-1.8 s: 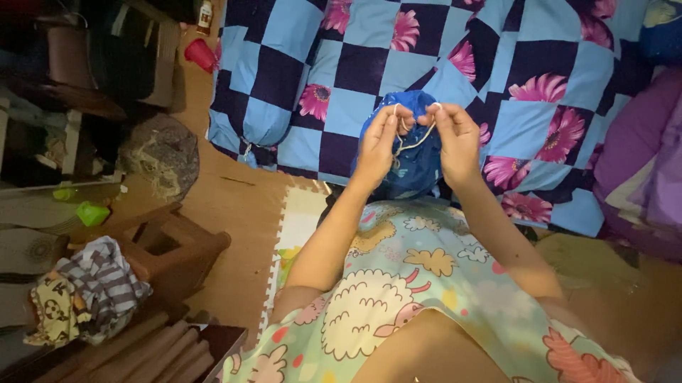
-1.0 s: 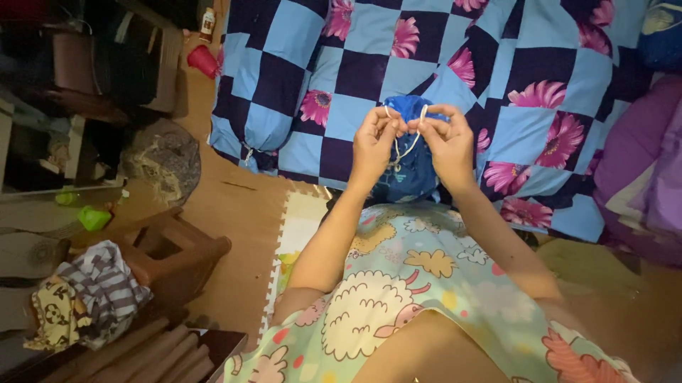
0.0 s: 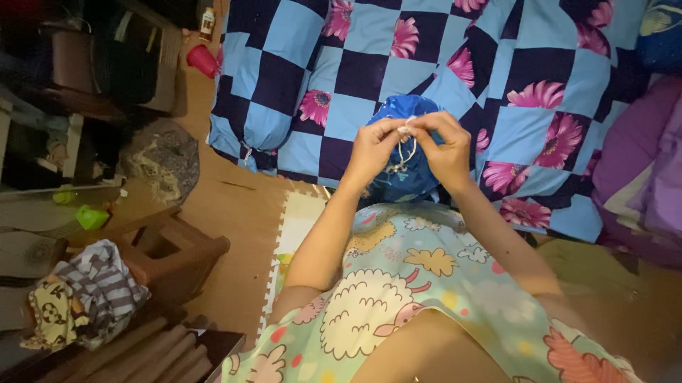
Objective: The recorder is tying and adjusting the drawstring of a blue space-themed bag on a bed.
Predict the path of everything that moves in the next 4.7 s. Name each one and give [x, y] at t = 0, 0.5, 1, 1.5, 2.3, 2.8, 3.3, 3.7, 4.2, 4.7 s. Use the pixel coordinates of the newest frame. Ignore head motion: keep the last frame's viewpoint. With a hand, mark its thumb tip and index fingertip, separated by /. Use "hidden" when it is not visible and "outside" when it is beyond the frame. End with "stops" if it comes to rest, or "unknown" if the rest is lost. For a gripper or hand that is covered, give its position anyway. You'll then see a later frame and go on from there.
left hand: [405, 131]/[411, 123] [406, 125]/[413, 123] [404, 117]/[413, 114] [416, 127]/[419, 117] [412, 129]/[416, 120] [401, 140]/[406, 136] [399, 135]/[405, 132] [404, 123]/[409, 117] [412, 137]/[406, 127] [406, 158]/[400, 157]
right hand: [413, 129]/[414, 121] [413, 128]/[419, 123] [412, 134]/[414, 127] [417, 126]/[424, 104] [429, 119]/[423, 125] [459, 109]/[448, 114] [465, 100]/[457, 110] [415, 131]/[425, 125] [419, 123]/[423, 123] [434, 108]/[436, 111]

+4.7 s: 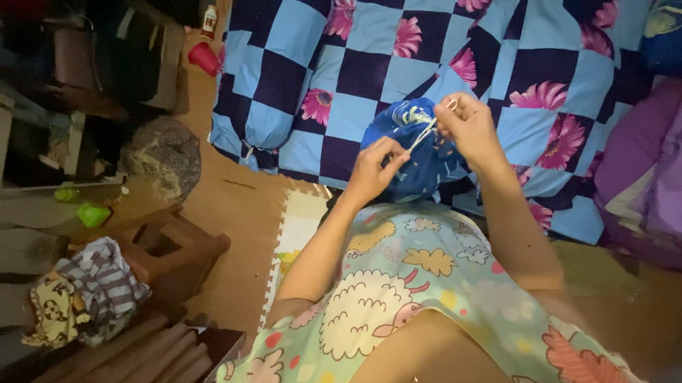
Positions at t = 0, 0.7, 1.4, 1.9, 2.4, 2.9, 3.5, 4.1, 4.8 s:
left hand: [407, 157]/[401, 156] [417, 137]/[417, 123] [420, 131]/[421, 125] [411, 120]/[413, 119] [418, 131]/[419, 128] [415, 121]/[415, 125] [417, 114]/[418, 116] [417, 118]/[418, 112] [413, 120]/[416, 113]
right hand: [436, 108]/[438, 111] [421, 121]/[424, 122] [418, 120]/[424, 116] [423, 122]/[422, 115] [421, 123]/[417, 118] [424, 120]/[424, 114] [423, 126]/[427, 122] [420, 118]/[423, 107] [419, 121]/[420, 112]

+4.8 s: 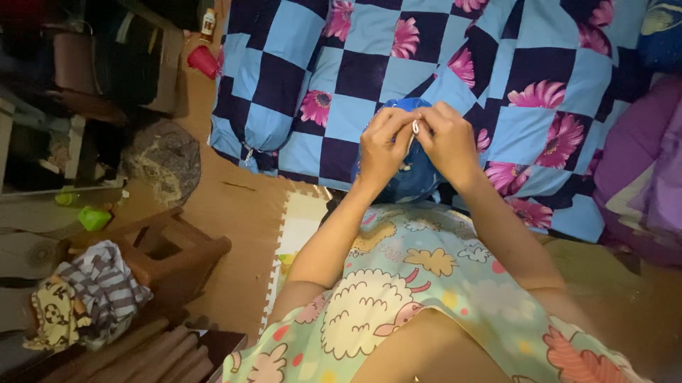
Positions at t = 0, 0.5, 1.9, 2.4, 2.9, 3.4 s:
blue space-themed drawstring bolster bag: [412, 155] [412, 154] [404, 146] [427, 116] [435, 87] [409, 74]
left hand: [411, 122]/[414, 114] [406, 121]/[410, 113] [412, 156]/[377, 103] [380, 130]/[380, 130] [272, 88]/[296, 62] [350, 158]/[347, 151]
right hand: [418, 123]/[419, 114] [425, 122]/[426, 122] [420, 135]/[416, 123] [464, 105]/[466, 85] [478, 100]/[467, 96] [477, 81]/[488, 56]

